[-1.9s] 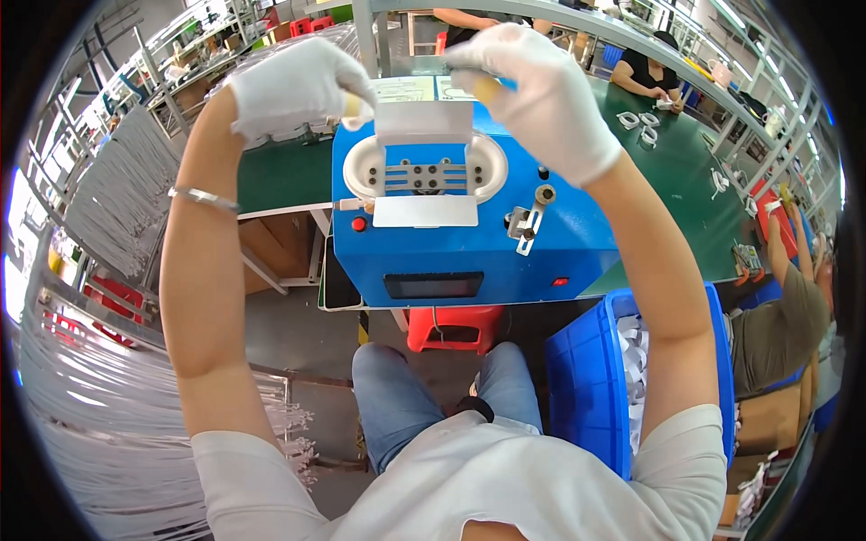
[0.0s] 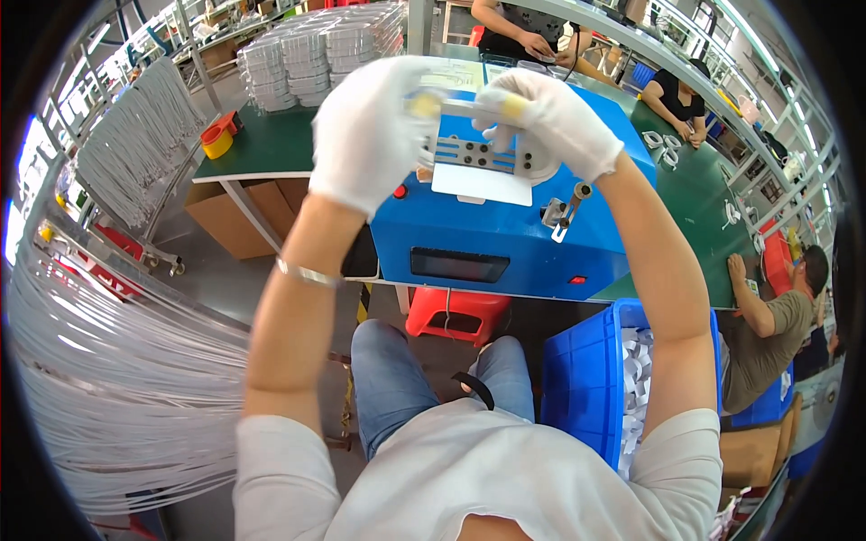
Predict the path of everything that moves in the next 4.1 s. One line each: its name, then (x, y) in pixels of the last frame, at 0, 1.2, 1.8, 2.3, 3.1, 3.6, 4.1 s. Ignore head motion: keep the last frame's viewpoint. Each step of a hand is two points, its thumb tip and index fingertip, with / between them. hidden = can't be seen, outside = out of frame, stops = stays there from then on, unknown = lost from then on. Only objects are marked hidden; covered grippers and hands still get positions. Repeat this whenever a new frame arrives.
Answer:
white cable: (541, 160) (682, 209) (669, 252) stops
white paper cable holder: (480, 149) (675, 201) (669, 248) stops
white paper cable holder: hidden hidden hidden (675, 359) (611, 341) (501, 144) (482, 144)
left hand: (417, 106)/(415, 78) (465, 303)/(442, 216) (469, 272)/(446, 220) (469, 270)/(462, 231) (577, 310)/(584, 291) (440, 109)/(440, 102) (406, 151)/(405, 159)
right hand: (489, 106)/(492, 115) (690, 223)/(682, 222) (616, 367)/(621, 357) (704, 350)/(711, 334) (672, 280)/(695, 228) (567, 144)/(566, 114) (566, 134)/(554, 108)

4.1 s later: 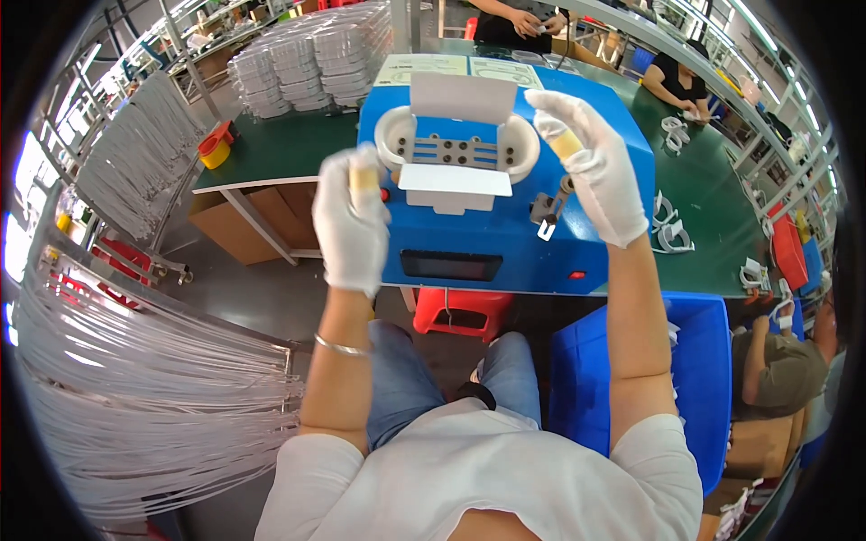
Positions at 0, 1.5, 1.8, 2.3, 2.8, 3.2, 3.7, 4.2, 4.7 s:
white cable: hidden (262, 257) (390, 255) (511, 365) (623, 293) (559, 332) (555, 355) (583, 333) (624, 336)
left hand: (377, 156)/(380, 164) (344, 298)/(363, 309) (538, 402)/(544, 399) (275, 379)/(309, 376) (624, 242)/(626, 238) (363, 167)/(373, 172) (390, 157)/(382, 158) (348, 220)/(333, 189) (437, 337)/(451, 310)
right hand: (544, 124)/(530, 97) (376, 250)/(367, 190) (374, 291)/(356, 275) (707, 269)/(681, 255) (727, 287)/(725, 281) (662, 253)/(656, 264) (678, 236)/(672, 246) (665, 167)/(663, 176) (692, 211)/(687, 224)

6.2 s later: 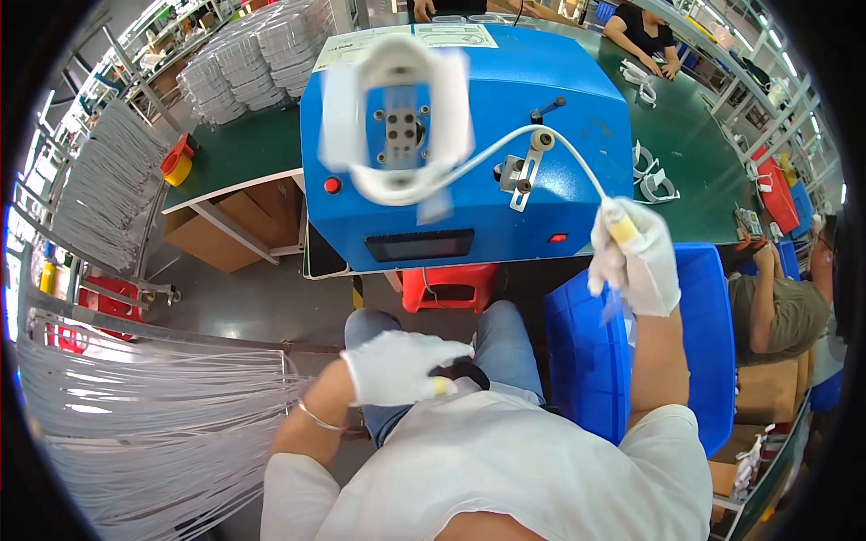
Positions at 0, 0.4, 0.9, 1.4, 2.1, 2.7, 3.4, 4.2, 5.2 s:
white cable: (453, 176) (486, 128) (483, 113) (464, 117) (492, 115) (445, 120) (481, 120) (479, 121) (473, 121)
left hand: (450, 384)/(469, 345) (370, 56)/(397, 44) (326, 80)/(344, 68) (367, 85)/(370, 61) (357, 90)/(363, 72) (344, 86)/(352, 78) (375, 79)/(364, 56) (372, 81)/(374, 66) (395, 183)/(410, 174)
right hand: (611, 197)/(608, 236) (549, 20)/(549, 17) (466, 30)/(448, 6) (450, 86)/(447, 66) (428, 53)/(422, 71) (435, 84)/(426, 68) (410, 49)/(411, 59) (427, 67)/(417, 54) (430, 92)/(414, 75)

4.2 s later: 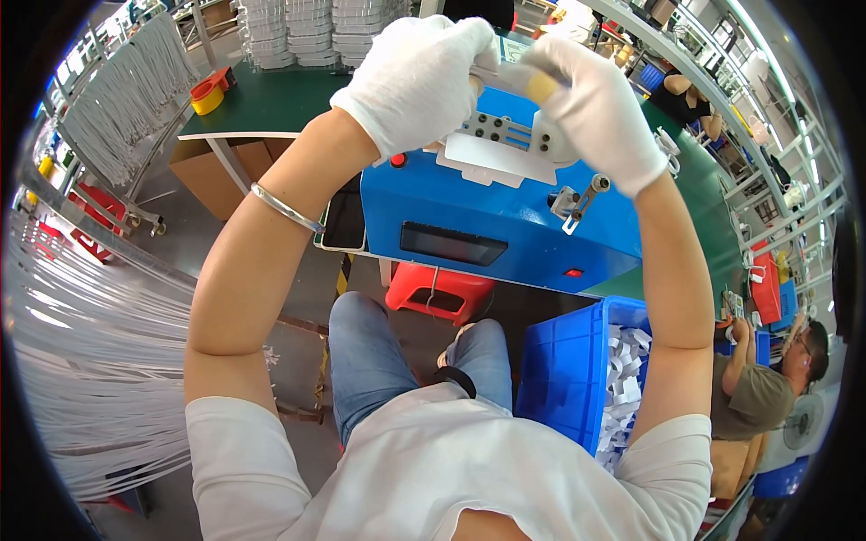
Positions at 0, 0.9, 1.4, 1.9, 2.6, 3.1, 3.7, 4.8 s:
white paper cable holder: (503, 124) (488, 126) (650, 148) (667, 230) stops
white cable: (555, 146) (542, 144) (673, 164) (664, 236) stops
white paper cable holder: hidden hidden hidden (614, 333) (647, 316) (523, 119) (503, 117) (501, 119)
left hand: (471, 74)/(477, 61) (459, 177)/(469, 173) (505, 331)/(457, 159) (435, 257)/(399, 178) (602, 321)/(606, 256) (438, 64)/(438, 50) (433, 157)/(448, 163) (30, 300)/(31, 300)
right hand: (530, 82)/(525, 66) (523, 105)/(509, 83) (688, 173)/(677, 167) (621, 347)/(620, 342) (667, 268)/(669, 270) (609, 126)/(601, 106) (560, 85)/(549, 74) (597, 206)/(586, 171)

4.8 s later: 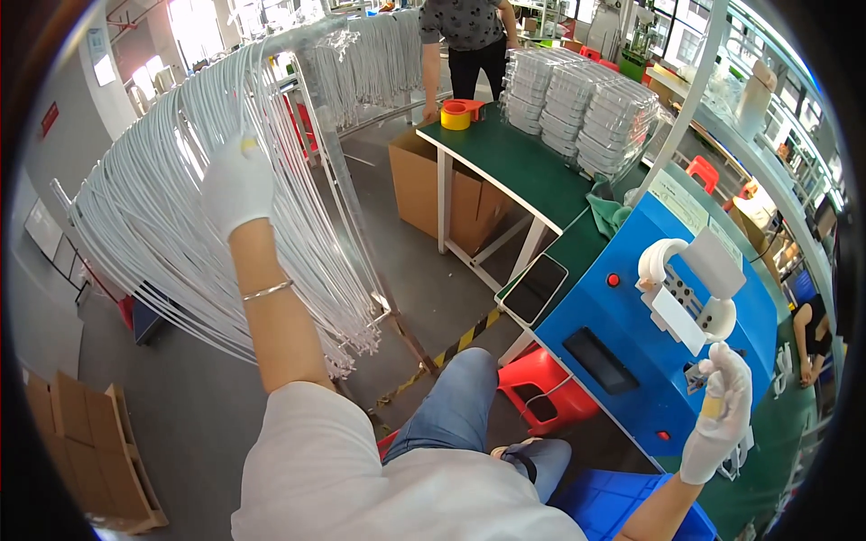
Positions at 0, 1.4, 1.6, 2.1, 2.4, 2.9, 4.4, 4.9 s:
white cable: hidden (633, 472) (607, 501) (647, 440) (639, 450) (645, 470) (719, 381) (666, 345)
left hand: (250, 138)/(246, 138) (658, 413)/(642, 429) (641, 304)/(640, 316) (643, 255)/(637, 256) (643, 266)/(637, 261) (583, 289)/(586, 276) (541, 469)/(562, 451) (518, 474)/(542, 465)
right hand: (716, 378)/(722, 351) (693, 471)/(701, 451) (691, 469)/(682, 472) (725, 452)/(718, 451) (739, 457)/(732, 459) (768, 400)/(764, 401) (724, 402)/(705, 420) (724, 423)/(702, 444)

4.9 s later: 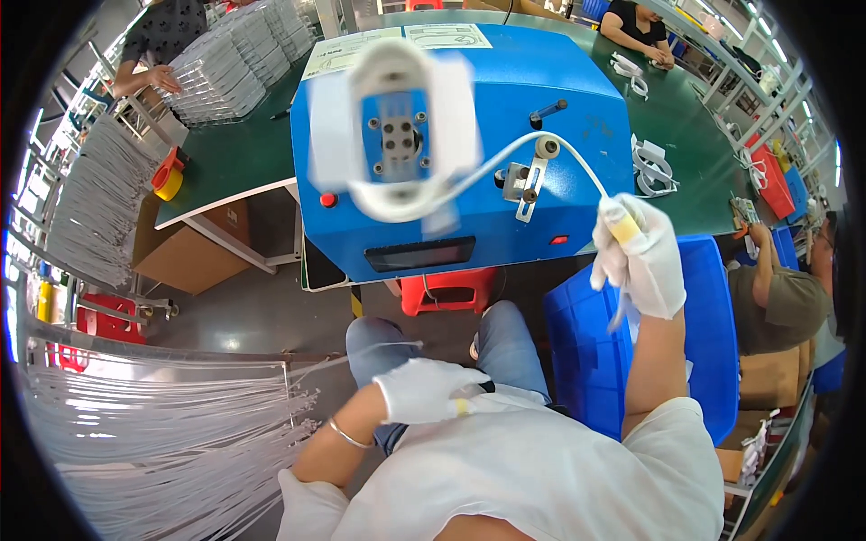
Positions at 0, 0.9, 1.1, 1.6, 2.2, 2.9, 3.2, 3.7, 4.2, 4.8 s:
white paper cable holder: (395, 127) (395, 127) (396, 133) (409, 130) (405, 132) (409, 129) (409, 131) (418, 130) (369, 156) (634, 104)
white cable: (453, 189) (483, 120) (471, 131) (493, 114) (489, 125) (492, 122) (490, 115) (486, 126) (357, 144) (650, 115)
left hand: (469, 405)/(482, 372) (310, 92)/(331, 79) (303, 107)/(321, 93) (355, 101)/(364, 83) (355, 99)/(366, 62) (353, 97)/(353, 69) (323, 157)/(329, 125) (417, 195)/(435, 181) (404, 177)/(396, 148) (401, 332)/(398, 303)
right hand: (607, 196)/(603, 234) (460, 28)/(440, 5) (456, 84)/(435, 71) (420, 38)/(415, 66) (419, 78)/(404, 73) (376, 89)/(398, 89) (430, 51)/(409, 71) (437, 99)/(414, 91) (421, 120)/(422, 113) (663, 127)/(659, 132)

